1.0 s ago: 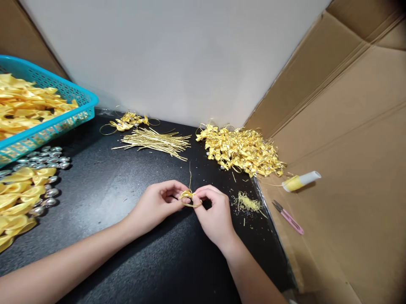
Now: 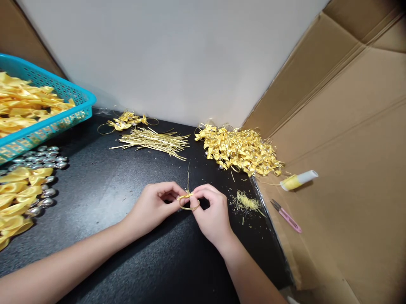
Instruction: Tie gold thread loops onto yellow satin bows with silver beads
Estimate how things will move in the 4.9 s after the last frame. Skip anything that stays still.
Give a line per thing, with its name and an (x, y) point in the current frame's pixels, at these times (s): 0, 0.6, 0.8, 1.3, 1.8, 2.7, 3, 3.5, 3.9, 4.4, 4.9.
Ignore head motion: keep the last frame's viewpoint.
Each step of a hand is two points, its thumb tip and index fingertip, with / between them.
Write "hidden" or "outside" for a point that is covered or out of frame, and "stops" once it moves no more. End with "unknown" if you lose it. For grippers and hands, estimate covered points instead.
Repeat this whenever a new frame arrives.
yellow satin bow with silver bead and gold thread: (186, 197) (186, 196) (187, 197) (186, 196) (184, 196) (179, 182) (180, 179) (184, 202) (194, 227) (186, 192) (185, 190)
left hand: (190, 201)/(187, 202) (184, 200)/(183, 205) (185, 202)/(183, 208) (187, 199)/(181, 203) (189, 201)/(182, 205) (175, 184)/(175, 187) (181, 180)/(176, 182) (183, 202)/(177, 201) (194, 230)/(187, 229) (188, 192)/(178, 195) (187, 191)/(177, 195)
right hand: (193, 197)/(188, 204) (190, 199)/(185, 197) (191, 198)/(187, 205) (188, 201)/(189, 198) (190, 196)/(187, 202) (199, 204)/(198, 210) (197, 190)/(198, 196) (187, 194)/(193, 199) (192, 185)/(194, 188) (201, 201)/(199, 212) (199, 203)/(198, 215)

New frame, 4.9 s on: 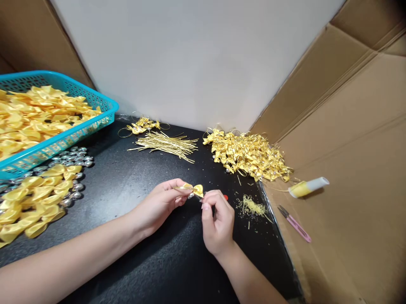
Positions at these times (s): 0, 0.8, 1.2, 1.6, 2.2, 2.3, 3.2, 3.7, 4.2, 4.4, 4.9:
left hand: (196, 191)/(186, 194) (194, 193)/(187, 196) (195, 194)/(191, 195) (196, 195)/(192, 197) (195, 196)/(192, 195) (195, 196)/(192, 194) (200, 194)/(191, 201) (199, 192)/(193, 192) (198, 195)/(196, 194) stops
right hand: (207, 203)/(205, 214) (206, 202)/(204, 213) (207, 202)/(206, 213) (206, 202)/(206, 213) (205, 200)/(203, 209) (205, 199)/(203, 209) (208, 202)/(204, 211) (205, 197)/(201, 202) (207, 196)/(204, 203) stops

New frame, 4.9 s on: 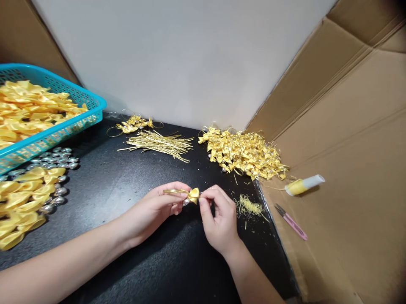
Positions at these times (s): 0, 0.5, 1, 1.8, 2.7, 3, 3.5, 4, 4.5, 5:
yellow satin bow with silver bead and gold thread: (191, 196) (190, 193) (190, 195) (191, 196) (185, 192) (190, 196) (186, 193) (185, 191) stops
left hand: (192, 198)/(190, 195) (192, 196)/(191, 188) (192, 195)/(190, 191) (192, 196)/(190, 193) (188, 192)/(185, 191) (186, 197)/(189, 196) (189, 193)/(186, 192) (190, 189)/(183, 188) stops
right hand: (204, 199)/(199, 207) (201, 197)/(198, 204) (201, 200)/(200, 208) (200, 203)/(199, 211) (196, 200)/(195, 200) (191, 199)/(189, 198) (203, 200)/(197, 202) (209, 196)/(205, 199) (222, 202)/(218, 206) (210, 197)/(207, 199)

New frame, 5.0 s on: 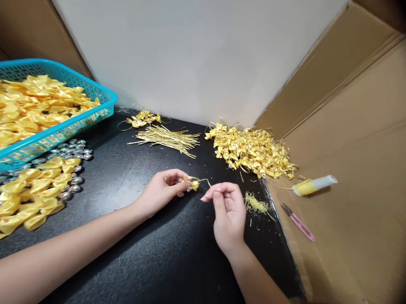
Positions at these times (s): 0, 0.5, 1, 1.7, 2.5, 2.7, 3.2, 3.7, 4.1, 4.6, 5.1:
left hand: (195, 184)/(191, 184) (195, 185)/(194, 184) (195, 188)/(193, 185) (192, 189)/(193, 187) (195, 189)/(192, 190) (196, 190)/(192, 193) (197, 189)/(192, 194) (195, 187)/(194, 190) (196, 187)/(187, 195) (196, 184)/(191, 193) (193, 184)/(186, 192)
right hand: (216, 192)/(214, 194) (226, 188)/(222, 184) (200, 194)/(197, 198) stops

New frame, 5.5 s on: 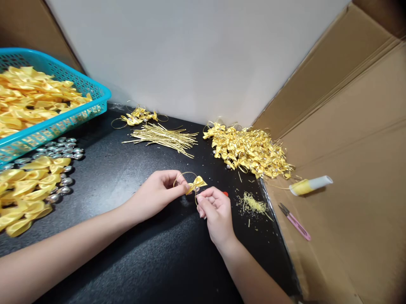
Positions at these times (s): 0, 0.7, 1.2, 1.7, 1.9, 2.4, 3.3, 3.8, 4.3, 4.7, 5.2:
right hand: (197, 196)/(199, 202) (197, 196)/(199, 202) (197, 195)/(198, 201) (197, 196)/(198, 201) (198, 195)/(198, 200) (196, 196)/(198, 201) (197, 196)/(197, 198) (196, 197)/(195, 198) (196, 197)/(196, 202) (192, 199)/(191, 203) (192, 201)/(193, 205)

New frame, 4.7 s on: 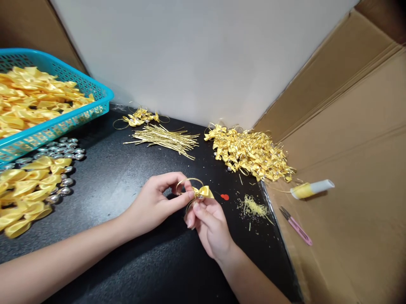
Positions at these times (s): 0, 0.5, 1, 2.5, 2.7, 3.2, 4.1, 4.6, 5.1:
yellow satin bow with silver bead and gold thread: (201, 193) (202, 192) (201, 191) (196, 190) (195, 190) (194, 195) (194, 191) (192, 196) (190, 199)
left hand: (194, 191)/(189, 197) (195, 190)/(190, 198) (197, 189)/(191, 196) (197, 192)/(187, 201) (192, 193)/(187, 201) (193, 200)/(189, 206) (193, 194)/(185, 201) (193, 196)/(183, 204) (190, 196)/(180, 202)
right hand: (193, 202)/(192, 206) (193, 204)/(193, 208) (194, 204)/(194, 208) (198, 199)/(195, 201) (201, 199)/(200, 195) (203, 198)/(199, 200) (223, 188)/(221, 195) (226, 178)/(226, 181) (207, 174)/(206, 177)

